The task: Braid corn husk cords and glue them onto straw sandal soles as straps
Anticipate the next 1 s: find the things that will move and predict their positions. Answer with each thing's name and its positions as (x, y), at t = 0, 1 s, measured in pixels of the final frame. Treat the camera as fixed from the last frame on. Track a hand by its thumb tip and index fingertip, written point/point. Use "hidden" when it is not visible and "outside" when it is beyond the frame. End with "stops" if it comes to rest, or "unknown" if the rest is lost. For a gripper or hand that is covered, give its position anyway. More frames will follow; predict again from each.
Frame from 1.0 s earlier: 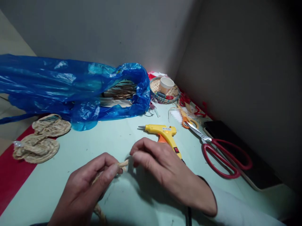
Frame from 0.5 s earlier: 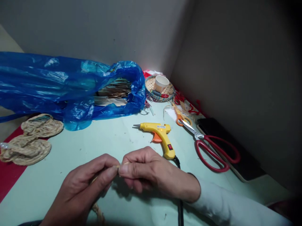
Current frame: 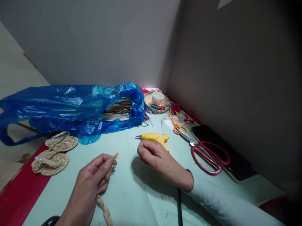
right hand: (137, 150)/(142, 160) (133, 162)/(142, 169)

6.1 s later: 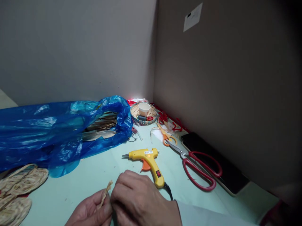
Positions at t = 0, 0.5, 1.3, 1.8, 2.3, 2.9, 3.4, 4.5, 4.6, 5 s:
braided corn husk cord: hidden (109, 194) (105, 195) outside outside outside outside outside outside outside
right hand: (115, 203)/(115, 210) (119, 211)/(122, 209) (102, 218)/(119, 201) (115, 200)/(122, 192) (114, 207)/(132, 212) (103, 205)/(130, 215) (105, 199)/(100, 207) (110, 206)/(111, 213) (111, 208)/(112, 214) (114, 210)/(117, 207)

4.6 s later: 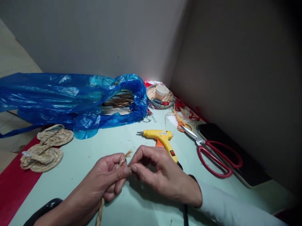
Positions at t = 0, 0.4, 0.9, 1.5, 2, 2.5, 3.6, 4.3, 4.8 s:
braided corn husk cord: (102, 204) (105, 203) (122, 162) (115, 158) (121, 157) (123, 160) (117, 147) hidden hidden
left hand: (136, 163)/(130, 172) (138, 165)/(127, 172) (138, 169)/(124, 175) (129, 161)/(121, 167) (134, 158)/(126, 167) (135, 161)/(128, 169) (121, 151)/(120, 154) unknown
right hand: (131, 168)/(133, 173) (133, 171)/(136, 169) (126, 171)/(134, 165) (126, 174)/(132, 174) (136, 168)/(130, 173) (133, 177)/(138, 181) (125, 181)/(120, 174) (122, 199)/(107, 189) (126, 186)/(124, 183)

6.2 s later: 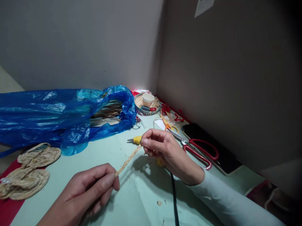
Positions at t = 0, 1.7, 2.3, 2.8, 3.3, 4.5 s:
braided corn husk cord: (120, 171) (121, 167) (110, 157) (91, 160) (90, 154) (103, 166)
right hand: (141, 141)/(144, 145) (149, 130)/(153, 134) (155, 139)/(155, 141) (143, 161)/(145, 161) (138, 150)/(136, 152) (152, 127)/(153, 126)

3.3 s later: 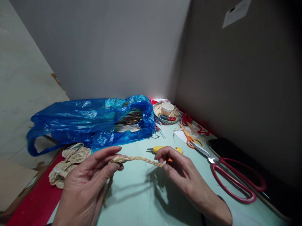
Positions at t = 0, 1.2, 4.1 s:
braided corn husk cord: (120, 159) (130, 173) (105, 162)
left hand: (119, 159)/(115, 148) (137, 172)/(133, 157) (94, 166)/(100, 172)
right hand: (162, 162)/(160, 164) (176, 140)/(177, 138) (123, 142)/(124, 147)

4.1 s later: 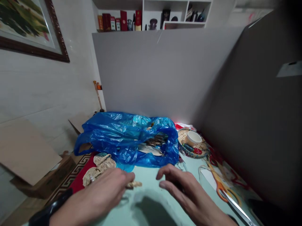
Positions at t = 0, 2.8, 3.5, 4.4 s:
blue plastic bag: (127, 138) hidden (125, 134) (139, 142)
pale flat corn husk: hidden hidden (177, 125) (183, 160)
right hand: (160, 179)/(159, 183) (155, 134)/(155, 130) (201, 135)/(195, 135) (212, 178)/(213, 182)

